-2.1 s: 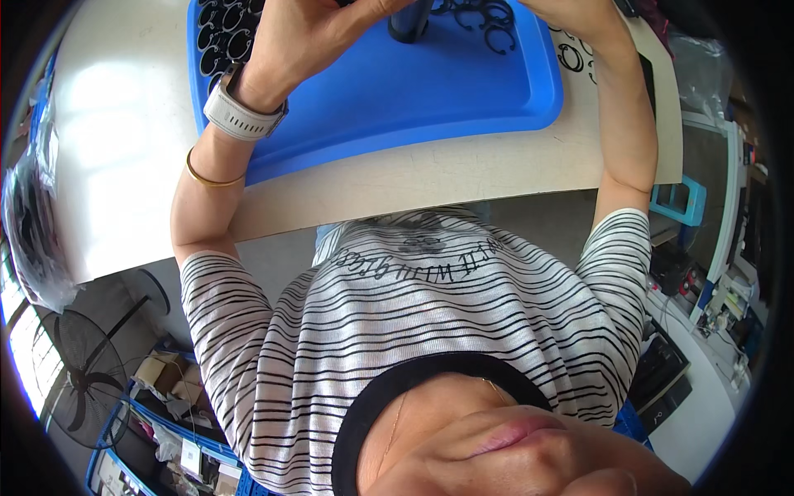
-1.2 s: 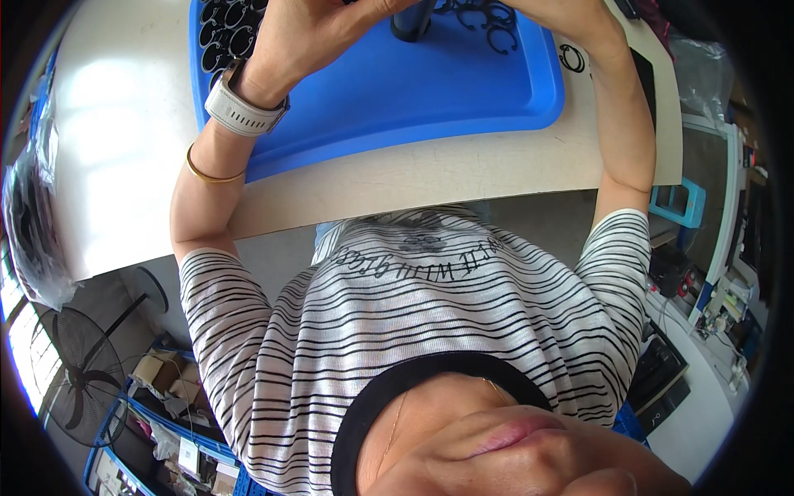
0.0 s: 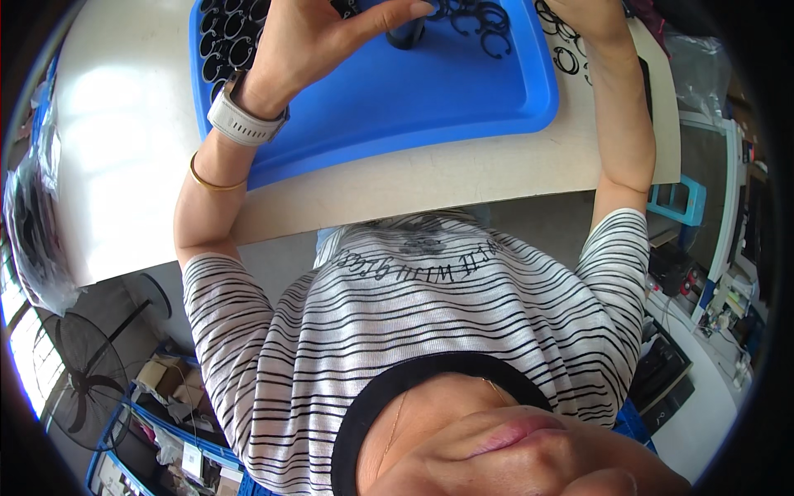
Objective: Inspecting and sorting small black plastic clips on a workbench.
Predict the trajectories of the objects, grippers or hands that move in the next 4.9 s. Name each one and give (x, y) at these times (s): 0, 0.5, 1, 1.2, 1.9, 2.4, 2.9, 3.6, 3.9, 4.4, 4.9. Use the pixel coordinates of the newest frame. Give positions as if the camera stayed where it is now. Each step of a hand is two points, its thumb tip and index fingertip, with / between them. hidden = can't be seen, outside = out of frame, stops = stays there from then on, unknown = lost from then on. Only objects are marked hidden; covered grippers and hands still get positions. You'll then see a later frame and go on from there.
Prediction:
left hand: (418, 18)/outside (414, 21)/outside (403, 3)/outside outside (396, 22)/outside (334, 31)/(340, 11) (367, 22)/outside (384, 26)/outside (390, 26)/outside (382, 25)/outside (387, 25)/outside
right hand: outside outside outside outside outside (415, 5)/outside (609, 442)/(597, 488) (548, 463)/(550, 488) (541, 472)/(543, 495) (553, 461)/(557, 483) (566, 450)/(575, 468)

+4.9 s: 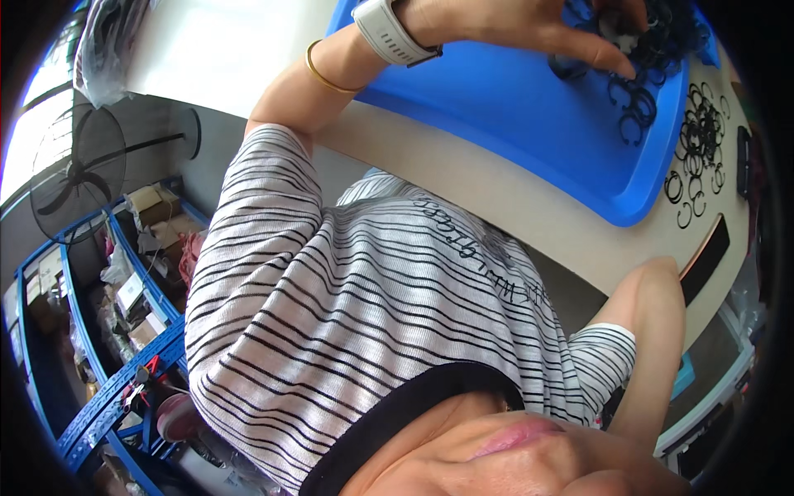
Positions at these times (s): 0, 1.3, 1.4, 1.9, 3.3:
left hand: (616, 75)/(636, 25) (593, 66)/(629, 18) (595, 68)/(630, 19) (584, 61)/(615, 9) unknown

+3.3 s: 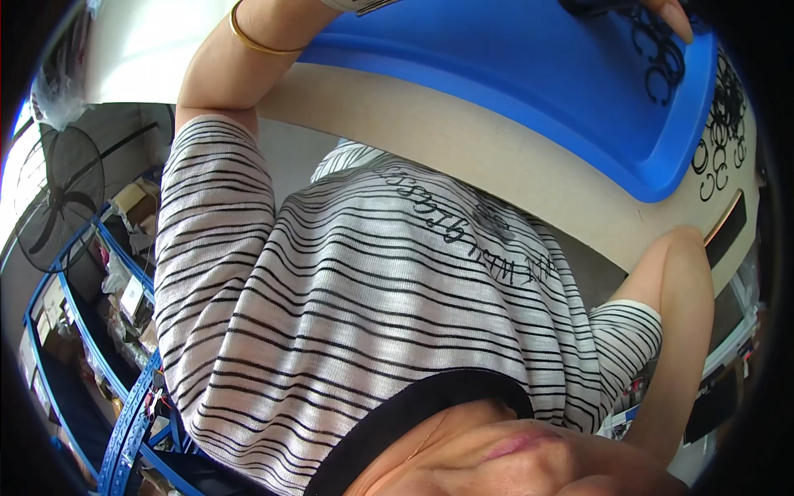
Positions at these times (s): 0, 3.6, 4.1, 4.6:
black C-shaped plastic clip: hidden (673, 16) (687, 32) (680, 25)

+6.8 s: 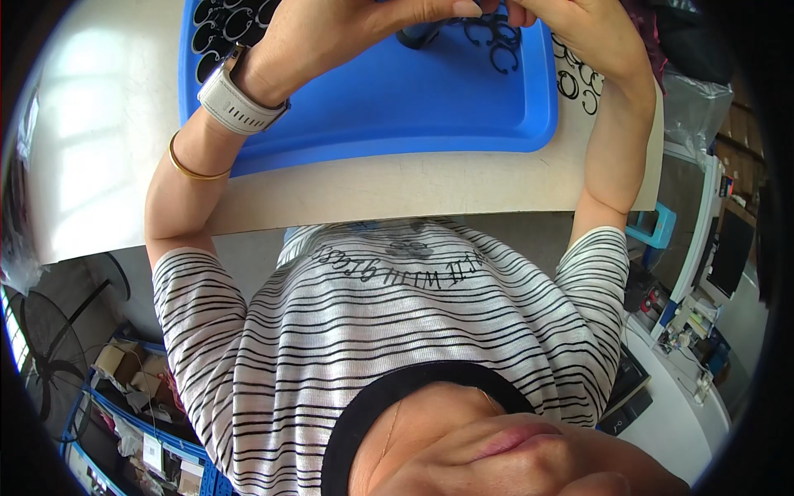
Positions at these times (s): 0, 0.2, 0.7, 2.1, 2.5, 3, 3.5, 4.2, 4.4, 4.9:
left hand: (464, 23)/outside (459, 20)/outside (457, 29)/outside (448, 20)/outside (450, 23)/outside (445, 25)/outside (443, 22)/outside (442, 29)/outside (433, 25)/outside (429, 24)/outside
right hand: outside outside outside outside outside outside outside outside outside (573, 2)/(579, 4)

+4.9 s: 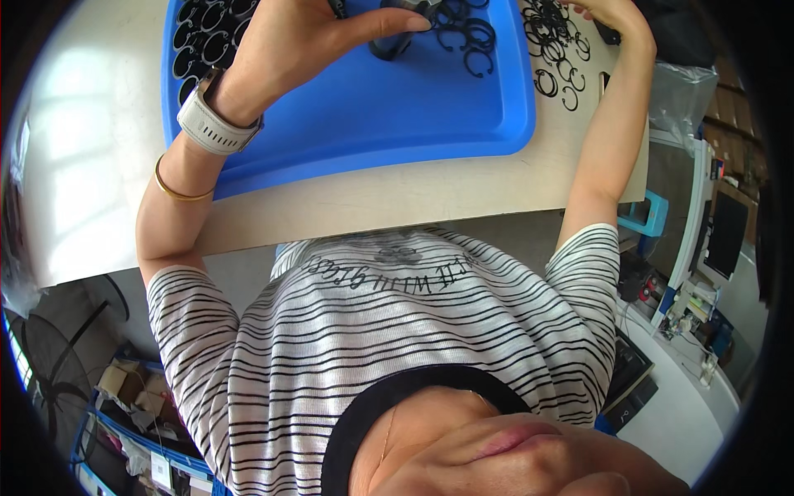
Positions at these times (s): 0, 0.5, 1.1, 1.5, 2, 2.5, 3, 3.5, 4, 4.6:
black C-shaped plastic clip: (480, 37) (479, 37) (485, 24) (473, 1) hidden hidden hidden hidden hidden hidden
left hand: (411, 33)/outside (430, 43)/outside (434, 35)/outside (426, 16)/outside (430, 17)/outside (420, 6)/outside (443, 53)/(447, 21) (438, 54)/(452, 27) (439, 68)/(446, 46) (440, 68)/(466, 27)
right hand: (553, 0)/(559, 2) (484, 40)/(496, 15) (487, 25)/(490, 9) outside outside outside outside outside outside outside

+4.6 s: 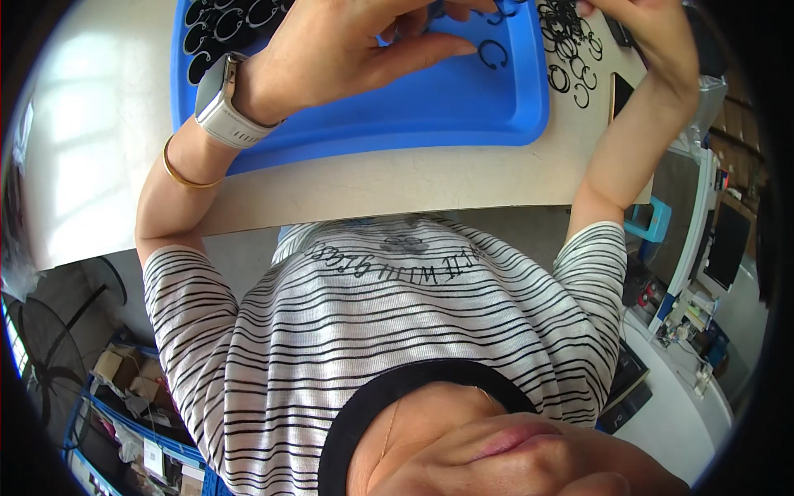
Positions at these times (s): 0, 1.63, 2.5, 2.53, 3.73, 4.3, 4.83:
black C-shaped plastic clip: hidden (519, 5) (530, 26) (529, 26) (494, 30) (490, 8) (493, 24)
left hand: (453, 53)/(482, 13) (456, 38)/(479, 15) (459, 40)/(473, 19) (459, 41)/(473, 19) (467, 51)/(459, 35) (458, 39)/(447, 36) (457, 39)/(450, 33)
right hand: outside outside (526, 8)/outside (526, 8)/outside (505, 28)/(500, 9) (522, 8)/outside (513, 43)/(518, 25)

